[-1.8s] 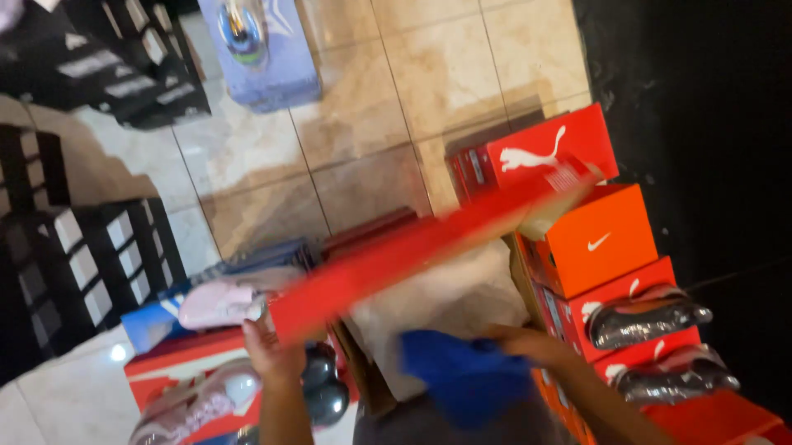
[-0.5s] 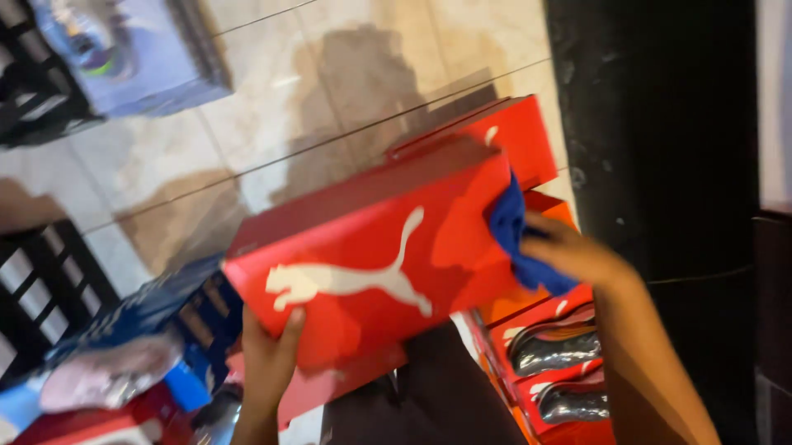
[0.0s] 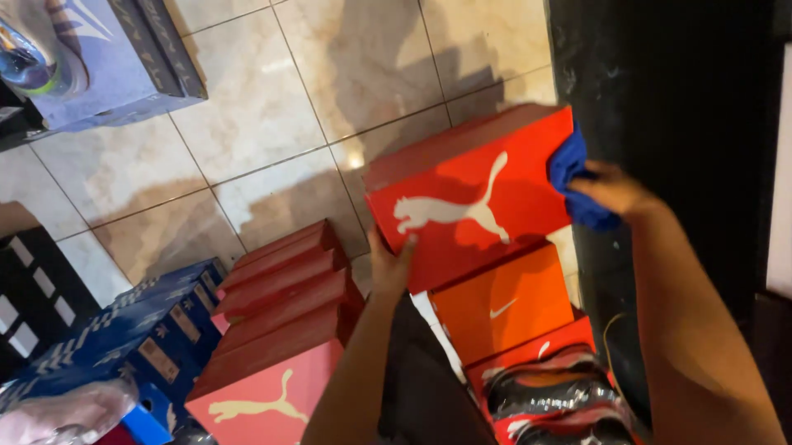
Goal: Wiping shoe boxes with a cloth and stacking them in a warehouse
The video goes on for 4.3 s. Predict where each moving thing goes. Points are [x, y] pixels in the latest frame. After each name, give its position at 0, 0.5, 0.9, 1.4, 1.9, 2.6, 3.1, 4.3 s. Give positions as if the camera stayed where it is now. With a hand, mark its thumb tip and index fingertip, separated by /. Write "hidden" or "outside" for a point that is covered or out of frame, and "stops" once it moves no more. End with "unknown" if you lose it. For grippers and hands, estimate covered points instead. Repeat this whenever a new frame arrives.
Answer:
red shoe box with white Puma logo: [470, 201] [478, 204] [468, 201] [512, 196] stops
blue cloth: [574, 180] [573, 190] [572, 179] [539, 349] outside outside outside outside
pale pink plastic-wrapped sneaker: [64, 414] [64, 414] [64, 414] [64, 414] [64, 414] [64, 414] [64, 414] outside
left hand: [418, 238]/[381, 219] [423, 224]/[388, 205] [413, 219]/[381, 203] [374, 301]/[367, 272] outside outside outside outside
right hand: [563, 190]/[568, 172] [564, 196]/[572, 184] [566, 189]/[574, 175] [543, 377]/[571, 356] outside outside outside outside

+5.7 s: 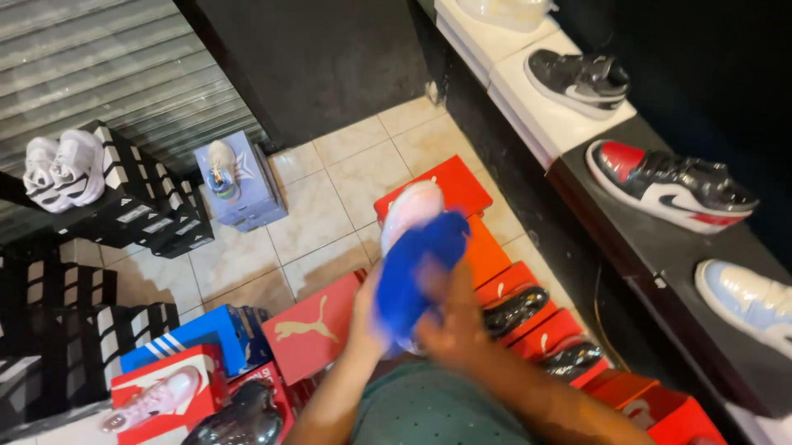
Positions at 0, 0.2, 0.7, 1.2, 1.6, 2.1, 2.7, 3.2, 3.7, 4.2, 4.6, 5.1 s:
blue cloth: [418, 272] [436, 270] [483, 234] [472, 216] [420, 296] [437, 220] [482, 289] [364, 244] [287, 255] [276, 271] [174, 305] [165, 291]
pale pink plastic-wrapped sneaker: [408, 241] [425, 279] [439, 290] [448, 275] [375, 230] [401, 201] [378, 235] [379, 254] [320, 300] [283, 280] [305, 347] [293, 340]
left hand: [406, 282]/[415, 263] [428, 291]/[437, 274] [439, 295]/[428, 259] [455, 291]/[442, 252] [406, 286]/[377, 253] [429, 279]/[394, 238] [378, 293]/[374, 247] [348, 301]/[338, 259] [246, 325]/[261, 302] [178, 354]/[195, 291] [206, 356]/[237, 331] [187, 354]/[226, 321]
right hand: [422, 305]/[422, 261] [445, 294]/[457, 246] [480, 267]/[486, 211] [491, 229]/[486, 179] [433, 320]/[446, 284] [444, 268]/[459, 212] [418, 323]/[425, 289] [345, 298]/[333, 241] [302, 270]/[303, 230] [277, 302]/[296, 266] [168, 346]/[195, 268] [186, 306]/[171, 270]

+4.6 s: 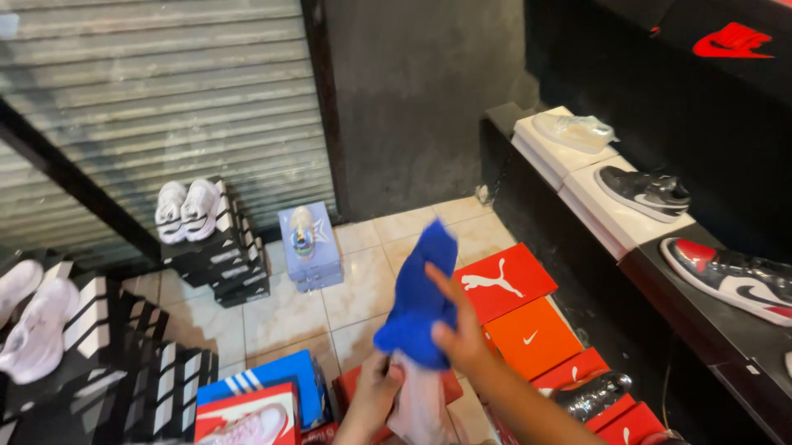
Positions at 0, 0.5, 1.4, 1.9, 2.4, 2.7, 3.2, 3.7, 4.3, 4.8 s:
blue cloth: [418, 303] [403, 291] [475, 329] [475, 361] [499, 331] [507, 335] [569, 302] [564, 309] [564, 305] [593, 294]
pale pink plastic-wrapped sneaker: [421, 389] [407, 383] [387, 316] [453, 328] [458, 326] [472, 359] [479, 294] [529, 286] [530, 294] [521, 278]
left hand: [398, 366]/[407, 351] [383, 362]/[398, 339] [369, 338]/[355, 292] [466, 364]/[436, 307] [455, 357]/[430, 306] [445, 324]/[435, 300] [451, 277]/[438, 282] [509, 296]/[485, 302] [513, 326]/[494, 317] [472, 338]/[466, 337]
right hand: [427, 335]/[426, 276] [422, 306]/[411, 274] [504, 328]/[483, 313] [486, 350]/[469, 322] [485, 362]/[499, 310] [498, 335]/[487, 299] [560, 286]/[561, 284] [551, 290]/[553, 285] [555, 291]/[558, 280] [583, 283]/[588, 277]

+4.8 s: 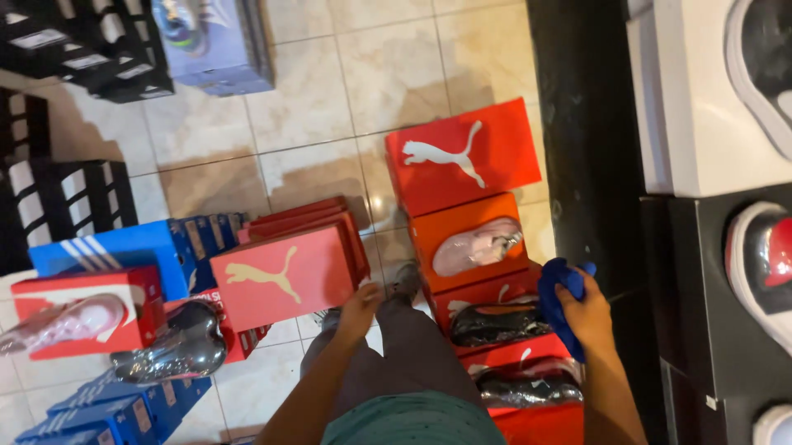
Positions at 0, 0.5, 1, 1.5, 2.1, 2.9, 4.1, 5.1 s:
blue cloth: [561, 303] [322, 298] [267, 256] [279, 244] [270, 245] [214, 248] [240, 216] [247, 260]
red shoe box with gold Puma logo: [285, 274] [309, 268] [346, 270] [341, 282] [337, 277] [343, 258] [329, 261] [350, 256]
left hand: [383, 296]/[381, 286] [236, 312]/[208, 300] [237, 280]/[233, 274] [247, 288]/[243, 286] [237, 283]/[232, 280] [228, 273]/[235, 272] [213, 257]/[215, 249] [227, 266]/[233, 254]
right hand: [556, 286]/[571, 270] [335, 301]/[338, 269] [269, 294]/[261, 266] [293, 277]/[277, 243] [284, 273]/[267, 240] [219, 269]/[194, 243] [240, 231]/[234, 213] [255, 286]/[244, 260]

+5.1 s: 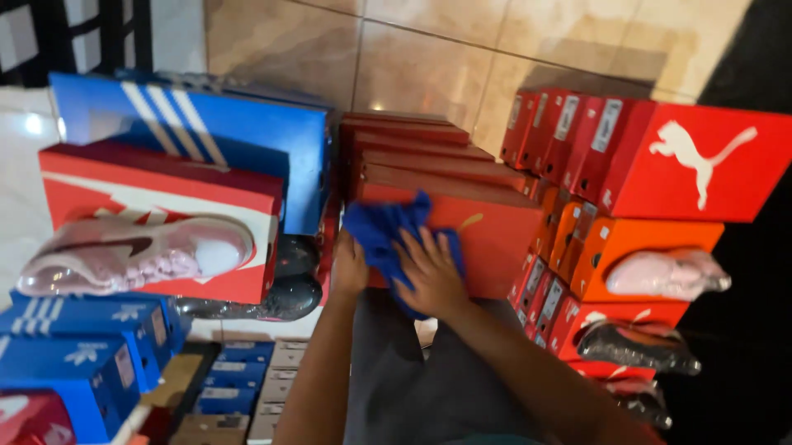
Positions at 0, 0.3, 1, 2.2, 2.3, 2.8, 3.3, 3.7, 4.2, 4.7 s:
blue cloth: [396, 241] [498, 224] [522, 236] [394, 296] [402, 287] [395, 287] [339, 266] [414, 275] [302, 225] [299, 207]
red shoe box with gold Puma logo: [445, 241] [431, 242] [432, 242] [396, 237] [394, 234] [394, 224] stops
left hand: [359, 236]/[359, 217] [368, 232]/[357, 209] [368, 236]/[347, 224] [372, 310]/[361, 295] [362, 293]/[356, 276] [367, 288]/[362, 270] [325, 272]/[314, 256] [377, 270]/[376, 253] [303, 241]/[306, 222] [304, 223]/[305, 204]
right hand: [397, 277]/[397, 242] [466, 251]/[494, 222] [520, 239]/[531, 222] [425, 223]/[420, 166] [417, 224]/[417, 170] [412, 214]/[419, 164] [413, 210]/[414, 164] [409, 210]/[411, 165] [411, 212]/[413, 166] [416, 215]/[418, 165]

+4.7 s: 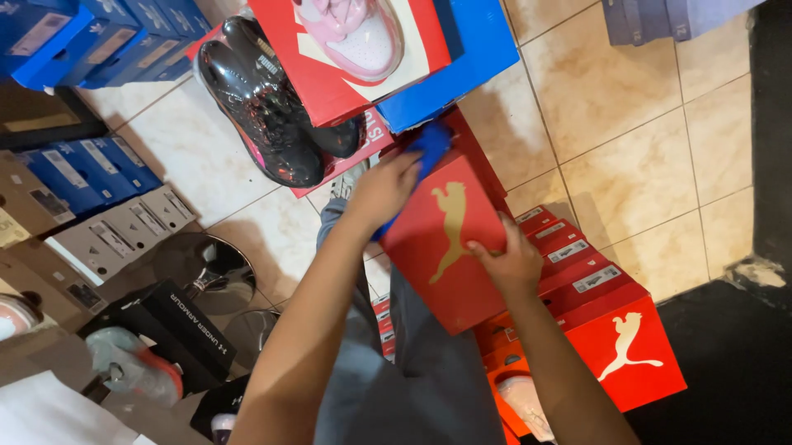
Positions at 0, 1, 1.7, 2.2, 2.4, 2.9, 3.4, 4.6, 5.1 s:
blue cloth: [423, 155] [402, 294] [463, 338] [609, 261] [593, 198] [613, 233] [617, 269] [634, 266] [582, 157]
red shoe box with gold Puma logo: [448, 237] [452, 235] [495, 277] [489, 228] [496, 232] [490, 230] [509, 237] [504, 225] [489, 229]
left hand: [417, 168]/[425, 157] [398, 257]/[403, 243] [458, 346]/[457, 298] [594, 288]/[628, 276] [574, 223]/[601, 211] [596, 250]/[618, 237] [607, 287]/[636, 277] [624, 284]/[654, 277] [568, 200]/[596, 176]
right hand: [468, 246]/[502, 215] [486, 250]/[506, 205] [607, 300]/[591, 271] [534, 311]/[550, 282] [532, 312]/[549, 294] [526, 317]/[552, 286] [536, 314]/[563, 288] [542, 321]/[569, 280] [525, 323]/[550, 286]

